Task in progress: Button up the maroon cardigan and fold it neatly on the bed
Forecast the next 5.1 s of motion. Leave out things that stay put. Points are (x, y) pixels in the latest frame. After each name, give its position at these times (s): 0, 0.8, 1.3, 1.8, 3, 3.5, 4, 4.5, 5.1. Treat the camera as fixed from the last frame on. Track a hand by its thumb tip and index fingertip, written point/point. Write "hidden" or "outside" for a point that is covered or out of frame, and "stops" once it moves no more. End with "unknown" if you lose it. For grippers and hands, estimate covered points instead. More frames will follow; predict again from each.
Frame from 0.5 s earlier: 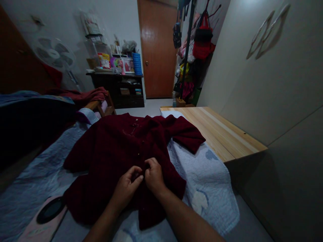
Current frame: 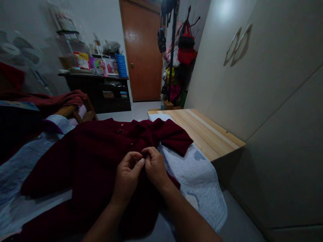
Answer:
maroon cardigan: (119, 168) (122, 159) (121, 160) (121, 157) (122, 164) (119, 166) (118, 167) (118, 163) (110, 171)
left hand: (144, 161)/(142, 159) (150, 164)/(148, 163) (149, 164)/(148, 163) (149, 165)/(147, 163) (144, 164)/(144, 162) (125, 179)/(128, 177) (120, 184)/(121, 174) (118, 174)/(124, 165) (69, 209)/(82, 190)
right hand: (147, 161)/(140, 155) (150, 165)/(145, 160) (150, 165)/(145, 160) (150, 165)/(145, 160) (151, 165)/(144, 162) (144, 171)/(137, 167) (138, 171)/(129, 166) (133, 169)/(131, 167) (117, 197)/(117, 178)

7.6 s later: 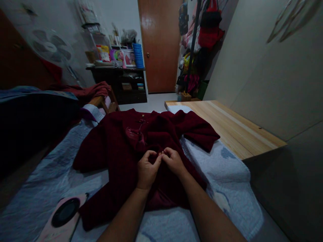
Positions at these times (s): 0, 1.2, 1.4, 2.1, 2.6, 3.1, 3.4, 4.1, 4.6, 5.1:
maroon cardigan: (149, 149) (149, 150) (149, 150) (149, 150) (148, 150) (148, 150) (148, 152) (146, 156) (147, 154) (144, 153)
left hand: (161, 155)/(158, 155) (157, 159)/(159, 159) (156, 159)/(157, 158) (156, 160)/(161, 160) (153, 159)/(153, 152) (153, 158)/(152, 149) (152, 153)/(151, 149) (144, 165)/(148, 158) (140, 161)/(139, 157) (135, 160)/(137, 159)
right hand: (162, 155)/(162, 157) (163, 159)/(166, 160) (163, 159)/(165, 161) (158, 158)/(164, 160) (161, 157)/(162, 159) (161, 158)/(162, 161) (162, 157)/(164, 161) (152, 181)/(155, 181) (148, 168)/(144, 165) (149, 163)/(146, 162)

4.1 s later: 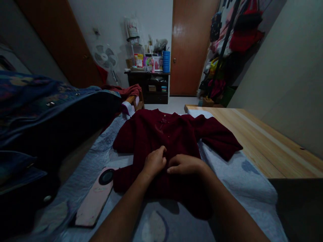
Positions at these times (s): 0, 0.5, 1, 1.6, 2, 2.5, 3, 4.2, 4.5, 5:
left hand: (163, 157)/(167, 152) (160, 153)/(160, 150) (157, 150)/(159, 150) (168, 153)/(170, 153) (167, 147)/(167, 148) (167, 150)/(168, 149) (167, 148)/(167, 148) (167, 150)/(169, 149) (168, 151)/(170, 150) (169, 153)/(170, 149)
right hand: (169, 171)/(171, 172) (166, 161)/(162, 157) (167, 157)/(165, 155) (172, 147)/(169, 145) (169, 151)/(169, 150) (171, 151)/(170, 149) (170, 154)/(169, 151) (170, 151)/(170, 148) stops

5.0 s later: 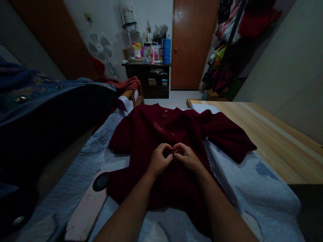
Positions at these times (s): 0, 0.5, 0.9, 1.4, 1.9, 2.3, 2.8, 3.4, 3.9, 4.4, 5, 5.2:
left hand: (172, 154)/(173, 151) (173, 154)/(172, 151) (172, 154)/(172, 151) (172, 153)/(171, 151) (171, 152)/(171, 152) (170, 152)/(171, 152) (170, 153)/(171, 153) (170, 153)/(170, 154) (173, 152)/(173, 149) (172, 152)/(173, 150) (159, 152)/(161, 145) (145, 160)/(139, 145)
right hand: (173, 155)/(173, 150) (174, 154)/(173, 150) (173, 154)/(171, 150) (172, 153)/(172, 151) (172, 153)/(172, 151) (172, 152)/(172, 151) (172, 153)/(172, 151) (172, 153)/(172, 151) (173, 152)/(173, 149) (172, 152)/(173, 148) (175, 152)/(170, 148) (182, 158)/(178, 150)

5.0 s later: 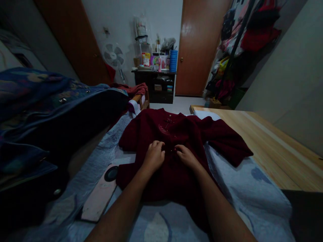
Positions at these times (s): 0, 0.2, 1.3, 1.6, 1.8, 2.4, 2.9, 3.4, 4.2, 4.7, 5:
maroon cardigan: (171, 151) (170, 153) (170, 157) (169, 167) (169, 168) (169, 164) (170, 158) stops
left hand: (163, 151)/(165, 145) (151, 157)/(146, 144) (120, 157)/(122, 145) (124, 180)/(128, 168) (135, 173)/(140, 158) (170, 143)/(168, 140) (172, 138)/(168, 134) (166, 136)/(167, 132) (166, 132)/(167, 133) (169, 126)/(170, 127) (171, 132)/(172, 133)
right hand: (177, 153)/(173, 149) (184, 158)/(180, 151) (211, 160)/(207, 151) (211, 176)/(212, 175) (199, 167)/(202, 166) (177, 143)/(174, 141) (178, 138)/(174, 137) (179, 137)/(178, 136) (176, 134)/(173, 133) (172, 136)/(170, 135) (173, 135)/(171, 135)

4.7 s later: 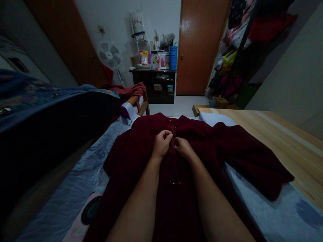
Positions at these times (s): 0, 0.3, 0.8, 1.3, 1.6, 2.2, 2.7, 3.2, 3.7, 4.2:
left hand: (171, 135)/(172, 136) (174, 142)/(174, 143) (173, 143)/(175, 144) (174, 145)/(176, 146) (173, 147)/(174, 145) stops

